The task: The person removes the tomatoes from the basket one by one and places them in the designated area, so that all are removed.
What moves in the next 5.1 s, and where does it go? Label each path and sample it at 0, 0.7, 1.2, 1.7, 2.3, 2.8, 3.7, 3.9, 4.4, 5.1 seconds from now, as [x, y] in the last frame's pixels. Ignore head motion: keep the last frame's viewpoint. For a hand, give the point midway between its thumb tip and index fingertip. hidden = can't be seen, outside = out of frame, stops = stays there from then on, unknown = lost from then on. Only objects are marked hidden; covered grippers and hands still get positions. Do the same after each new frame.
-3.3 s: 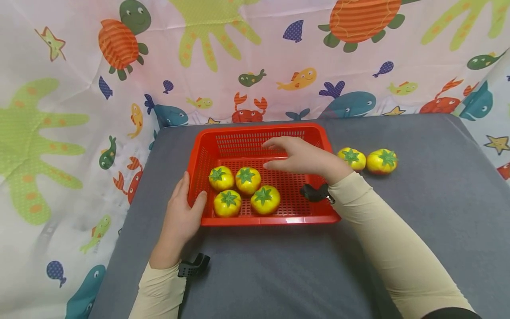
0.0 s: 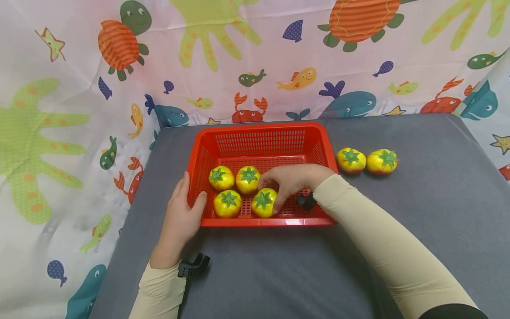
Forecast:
yellow toy tomato with green top: [265, 203] [263, 200] [260, 197] [259, 193] [258, 188] [254, 182] [264, 177] [268, 176] [277, 176] [298, 173]
right hand: [266, 201] [265, 198] [262, 194] [262, 191] [261, 187] [259, 182] [268, 176] [272, 176] [280, 176] [301, 173]

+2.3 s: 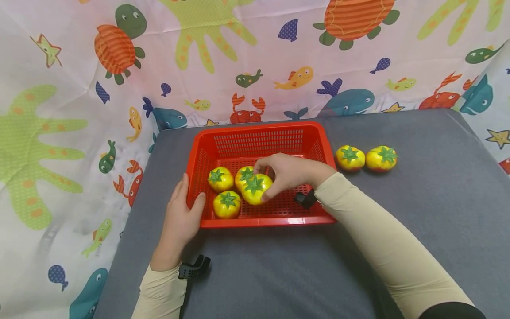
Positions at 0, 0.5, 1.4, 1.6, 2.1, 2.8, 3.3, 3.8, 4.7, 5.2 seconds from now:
yellow toy tomato with green top: [257, 189] [253, 183] [262, 177] [266, 176] [275, 175] [296, 172] [311, 170] [326, 172] [351, 170] [362, 174]
right hand: [260, 188] [257, 182] [266, 176] [270, 176] [278, 176] [299, 173] [314, 172] [328, 173] [353, 171] [363, 174]

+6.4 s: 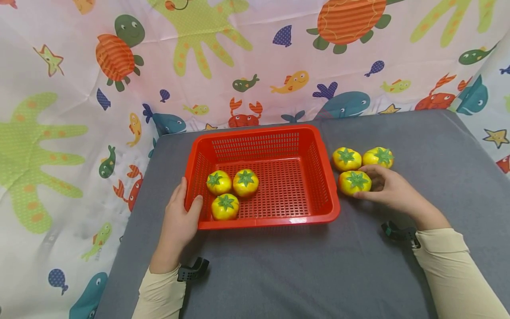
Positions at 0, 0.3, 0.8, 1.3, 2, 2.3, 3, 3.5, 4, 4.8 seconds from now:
right hand: [357, 183] [356, 183] [356, 181] [356, 182] [362, 181] [363, 183] [365, 183] [367, 175] [356, 156] [327, 144]

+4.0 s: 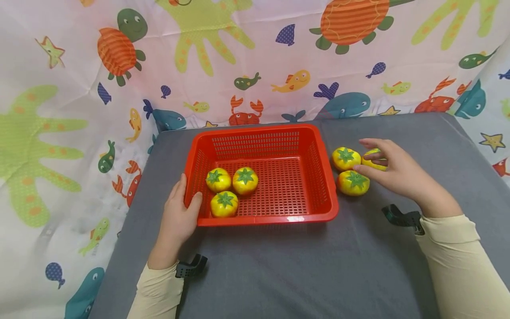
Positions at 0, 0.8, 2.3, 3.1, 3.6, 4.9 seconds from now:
right hand: [356, 156] [328, 144] [283, 146] [254, 149] [242, 151] [243, 173]

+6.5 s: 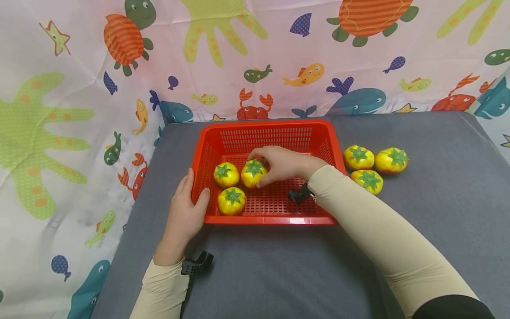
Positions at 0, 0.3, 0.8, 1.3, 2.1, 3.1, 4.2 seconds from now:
yellow toy tomato with green top: [254, 174] [254, 172] [255, 168] [255, 165] [253, 163] [257, 164] [270, 160]
right hand: [254, 174] [254, 172] [255, 168] [255, 165] [253, 163] [257, 164] [270, 161]

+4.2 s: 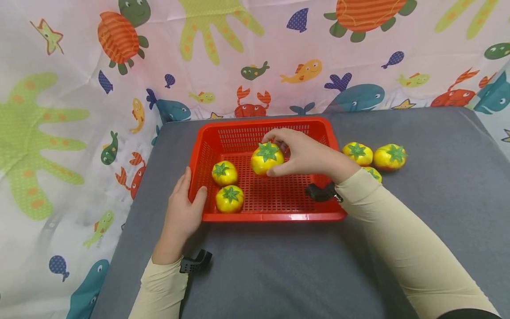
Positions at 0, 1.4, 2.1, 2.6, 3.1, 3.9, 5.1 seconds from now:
yellow toy tomato with green top: [267, 159] [307, 154] [327, 153] [340, 151] [352, 154] [376, 159] [405, 172]
right hand: [268, 159] [306, 154] [326, 152] [340, 151] [351, 154] [375, 157] [405, 169]

